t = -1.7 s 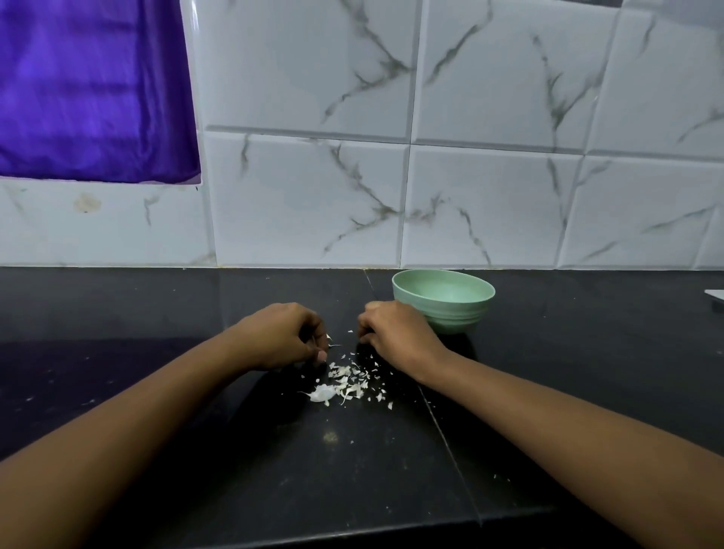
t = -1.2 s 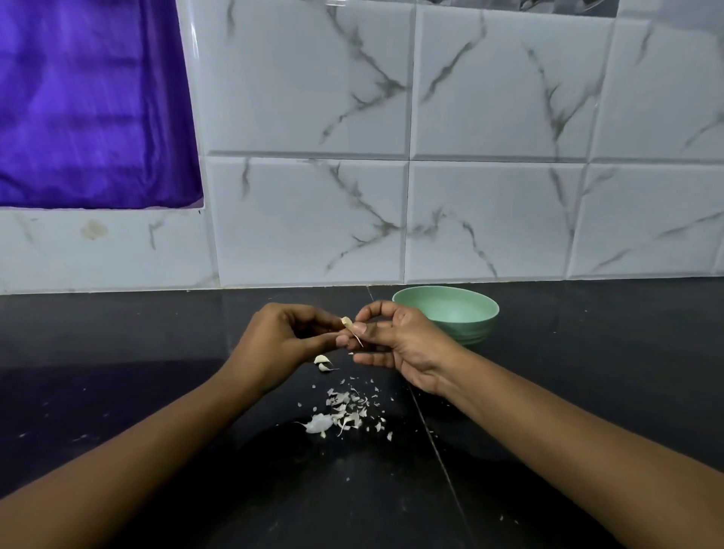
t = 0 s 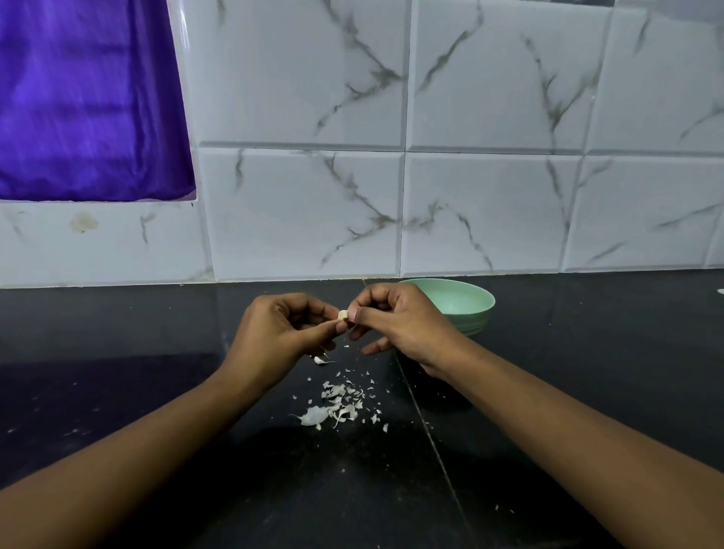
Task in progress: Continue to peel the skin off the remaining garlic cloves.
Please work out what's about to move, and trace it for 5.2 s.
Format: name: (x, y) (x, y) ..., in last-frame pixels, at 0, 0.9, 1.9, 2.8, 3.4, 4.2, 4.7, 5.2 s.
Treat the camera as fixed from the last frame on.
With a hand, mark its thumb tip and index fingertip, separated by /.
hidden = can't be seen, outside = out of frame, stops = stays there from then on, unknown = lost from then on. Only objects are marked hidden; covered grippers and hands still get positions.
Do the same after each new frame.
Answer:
garlic clove: (343, 315) (341, 321) (353, 338) (348, 331) (345, 328) (350, 334) (348, 320) (347, 319)
left hand: (347, 327)/(339, 318) (340, 332)/(343, 332) (348, 338)/(344, 340) (343, 328)/(346, 324) (340, 324)/(347, 316) (344, 333)/(346, 325) (343, 319)/(343, 312) (342, 319)/(343, 310)
right hand: (344, 314)/(347, 318) (369, 331)/(360, 330) (357, 334)/(355, 332) (351, 338)/(354, 334) (356, 348)/(362, 343) (357, 332)/(355, 336) (351, 319)/(352, 322) (350, 316)/(351, 322)

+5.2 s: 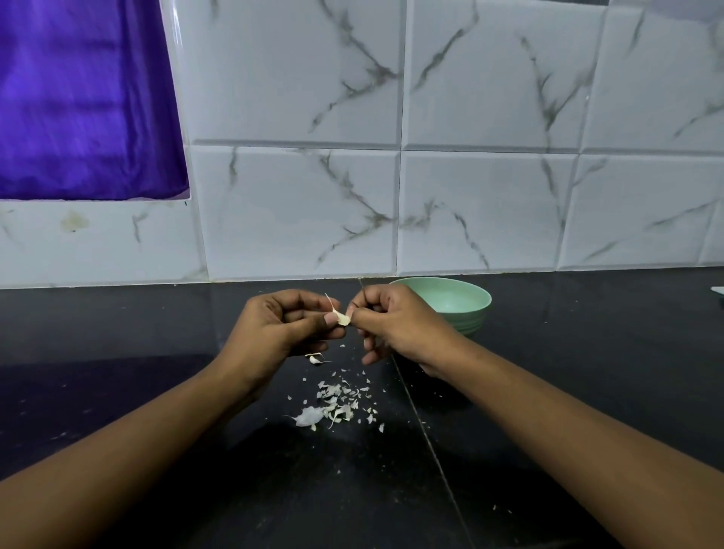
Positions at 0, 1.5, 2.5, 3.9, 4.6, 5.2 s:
garlic clove: (342, 318) (334, 326) (338, 322) (340, 310) (325, 293) (334, 312)
left hand: (336, 318)/(338, 309) (331, 322)/(336, 313) (333, 315)/(337, 319) (329, 308)/(326, 310) (318, 293)/(313, 296) (328, 310)/(325, 307)
right hand: (345, 315)/(346, 321) (347, 359)/(361, 349) (344, 322)/(347, 319) (340, 316)/(350, 305) (334, 330)/(340, 326) (352, 341)/(345, 339)

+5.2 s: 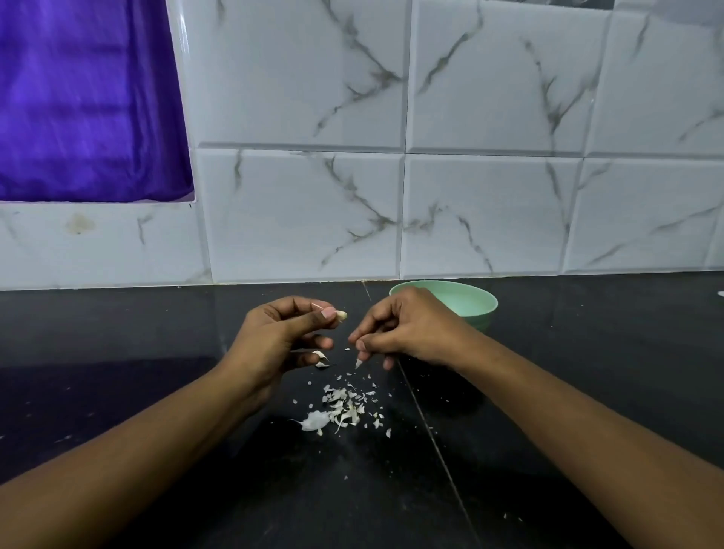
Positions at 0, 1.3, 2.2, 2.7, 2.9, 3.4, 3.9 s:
left hand: (335, 313)/(332, 310) (341, 325)/(336, 315) (344, 320)/(346, 310) (342, 315)/(341, 314) (346, 317)/(343, 315) (354, 324)/(352, 324) (345, 316)/(346, 318)
right hand: (359, 344)/(351, 342) (361, 337)/(355, 323) (349, 309)/(351, 319) (350, 321)/(348, 316) (352, 321)/(348, 321) (347, 335)/(353, 335) (343, 322)/(348, 323)

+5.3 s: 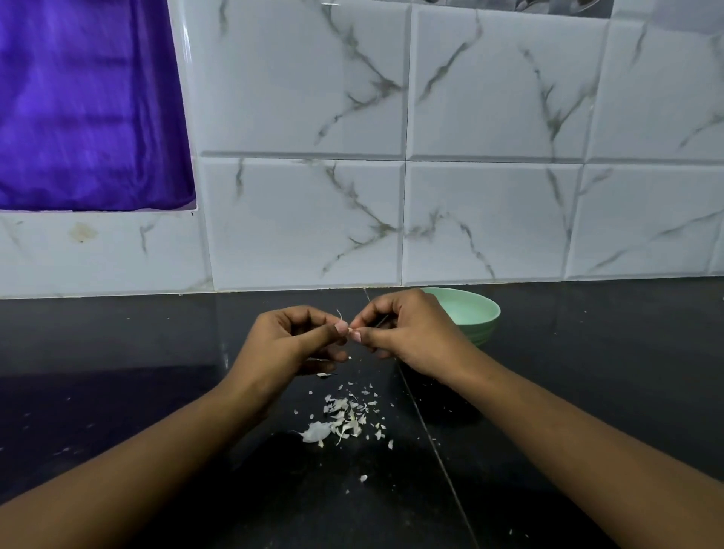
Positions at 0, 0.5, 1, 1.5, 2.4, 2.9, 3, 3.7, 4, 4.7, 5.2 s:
left hand: (347, 330)/(345, 330) (334, 320)/(337, 323) (337, 327)/(343, 318) (336, 327)/(340, 316) (337, 326)/(341, 332) (344, 330)/(348, 336) (342, 328)/(348, 334) (342, 320)/(349, 336) (342, 324)/(351, 336) (347, 326)/(351, 329) (329, 328)/(341, 333)
right hand: (344, 334)/(349, 332) (340, 321)/(345, 318) (350, 324)/(350, 323) (353, 325)/(357, 325) (344, 332)/(344, 329) (346, 332)/(346, 319) (344, 336)/(342, 318) (343, 343)/(346, 325) (341, 340)/(346, 325) (345, 334)/(352, 321) (338, 343)/(350, 311)

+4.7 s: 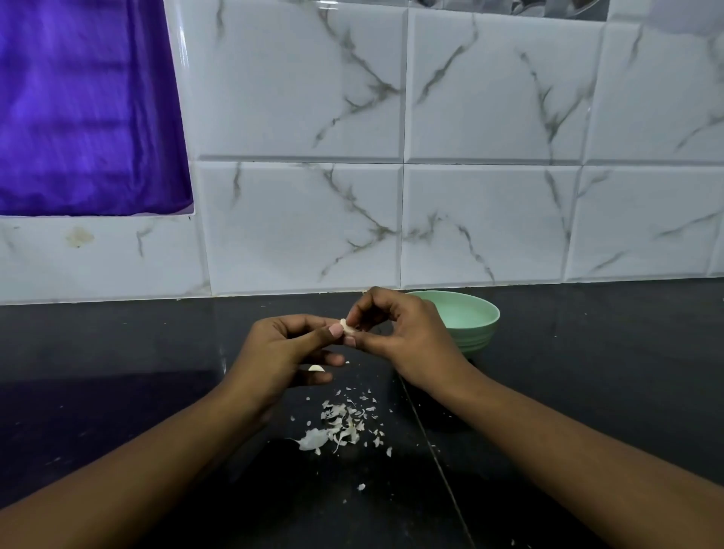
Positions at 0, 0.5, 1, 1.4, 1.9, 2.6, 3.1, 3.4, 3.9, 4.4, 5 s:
left hand: (344, 330)/(348, 333) (325, 333)/(338, 338) (329, 331)/(341, 338) (325, 335)/(339, 341) (330, 334)/(340, 337) (330, 332)/(336, 339) (329, 331)/(339, 335) (333, 335)/(343, 340) (332, 334)/(339, 338) (335, 330)/(341, 336) (348, 335)/(346, 333)

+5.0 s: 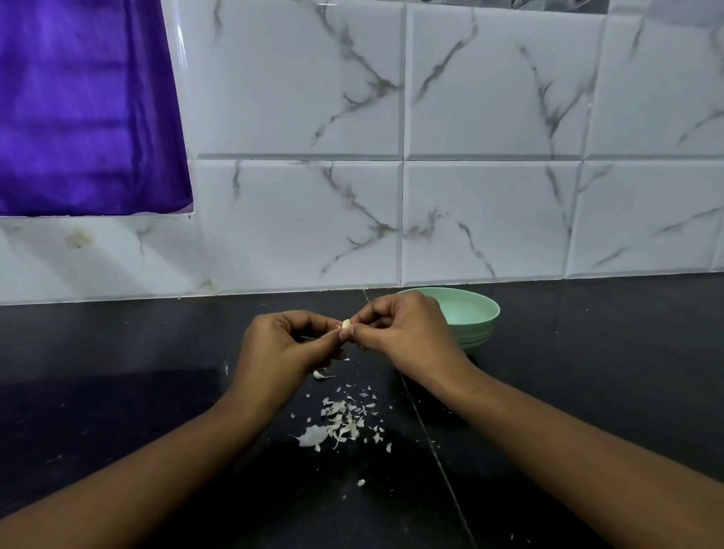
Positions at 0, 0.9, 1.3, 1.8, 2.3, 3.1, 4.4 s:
left hand: (347, 332)/(346, 330) (339, 327)/(341, 325) (350, 332)/(348, 332) (343, 331)/(345, 330) (345, 334)/(346, 336) (337, 332)/(340, 335) (338, 335)/(339, 343)
right hand: (345, 328)/(347, 328) (345, 315)/(342, 320) (347, 325)/(348, 331) (350, 321)/(348, 327) (348, 325)/(351, 330) (359, 314)/(351, 322) (337, 343)/(336, 330)

